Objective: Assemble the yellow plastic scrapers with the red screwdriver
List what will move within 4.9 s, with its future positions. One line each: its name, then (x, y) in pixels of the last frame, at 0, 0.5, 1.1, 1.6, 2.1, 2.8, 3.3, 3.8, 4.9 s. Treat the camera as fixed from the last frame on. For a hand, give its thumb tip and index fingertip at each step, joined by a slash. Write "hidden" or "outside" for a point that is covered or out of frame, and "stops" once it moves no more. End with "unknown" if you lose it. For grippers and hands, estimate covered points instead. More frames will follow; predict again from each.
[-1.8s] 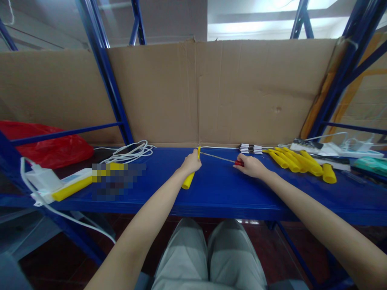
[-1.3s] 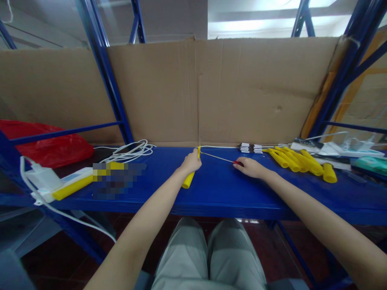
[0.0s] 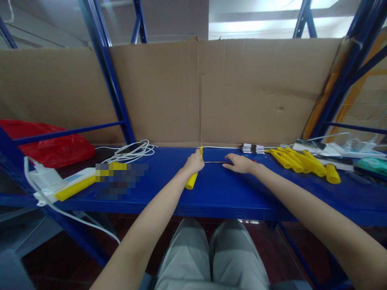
yellow T-shaped scraper handle: (195, 172) (195, 173) (195, 172) (194, 172) (194, 173) (194, 173) (193, 172) (204, 162) (233, 147)
left hand: (201, 159)/(200, 154) (202, 159)/(201, 154) (201, 159)/(201, 154) (200, 159)/(200, 154) (201, 159)/(200, 154) (201, 160)/(200, 154) (201, 160)/(200, 154) (210, 151)/(210, 148) (237, 140)/(242, 141)
right hand: (223, 164)/(224, 159) (219, 163)/(220, 157) (204, 152)/(202, 153) (209, 150)/(208, 153) (270, 149)/(269, 151) (265, 155)/(265, 155) (266, 156)/(266, 155) (275, 152)/(273, 153) (262, 155)/(256, 154)

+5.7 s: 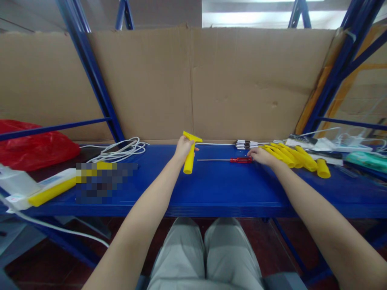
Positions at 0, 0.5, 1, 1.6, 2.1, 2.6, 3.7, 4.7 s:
yellow T-shaped scraper handle: (190, 153) (191, 154) (208, 149) (221, 158) stops
left hand: (194, 141)/(193, 136) (195, 142)/(194, 137) (207, 152)/(215, 143) (215, 163)/(222, 160) (214, 162)/(222, 158) stops
right hand: (251, 154)/(246, 156) (244, 151)/(241, 154) (244, 149)/(241, 152) (227, 155)/(226, 159) (240, 143)/(239, 148) (263, 149)/(264, 156) (261, 155)/(256, 150) (253, 152)/(250, 155)

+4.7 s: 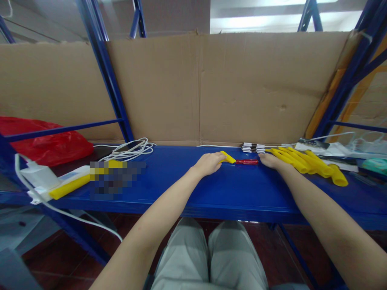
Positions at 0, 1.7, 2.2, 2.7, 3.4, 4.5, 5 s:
yellow T-shaped scraper handle: (225, 158) (225, 157) (224, 158) (225, 159) (233, 163) (228, 159) (228, 158)
small yellow scraper clamp plate: hidden hidden hidden hidden (238, 164) (244, 153) (244, 156)
left hand: (220, 163)/(227, 159) (220, 162)/(227, 159) (219, 162)/(226, 159) (220, 164)/(228, 161) (227, 167)/(230, 165) (222, 164)/(223, 162) (223, 163)/(224, 162)

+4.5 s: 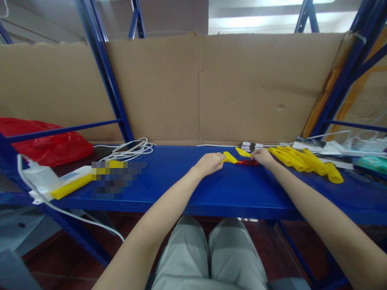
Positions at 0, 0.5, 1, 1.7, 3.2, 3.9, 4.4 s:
red-handled screwdriver: (235, 163) (235, 163) (235, 163) (235, 163) (235, 163) (241, 165) (244, 165)
yellow T-shaped scraper handle: (227, 158) (228, 157) (228, 157) (228, 157) (221, 149) (221, 152) hidden
left hand: (222, 163)/(223, 161) (222, 162)/(224, 161) (222, 162)/(224, 160) (222, 163)/(224, 161) (217, 159)/(216, 149) (225, 155)/(222, 153) unknown
right hand: (253, 156)/(249, 157) (250, 155)/(245, 156) (242, 156)/(240, 159) (242, 155)/(240, 158) (243, 153)/(242, 154) (258, 166)/(250, 165) (257, 166)/(250, 166)

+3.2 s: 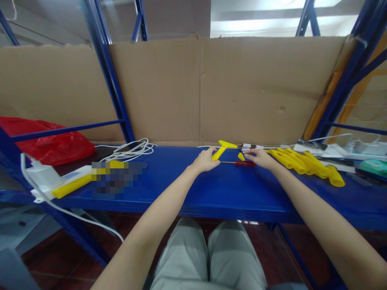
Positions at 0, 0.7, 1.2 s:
red-handled screwdriver: (233, 163) (241, 167) (243, 167)
left hand: (218, 161)/(217, 151) (226, 156)/(222, 154) unknown
right hand: (243, 155)/(242, 156) (259, 168)/(250, 167) (258, 168)/(250, 168)

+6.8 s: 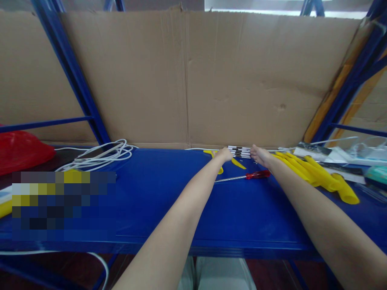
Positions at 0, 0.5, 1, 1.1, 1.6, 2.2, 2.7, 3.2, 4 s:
small yellow scraper clamp plate: (238, 164) (238, 164) (238, 164) (238, 164) (238, 164) (229, 163) stops

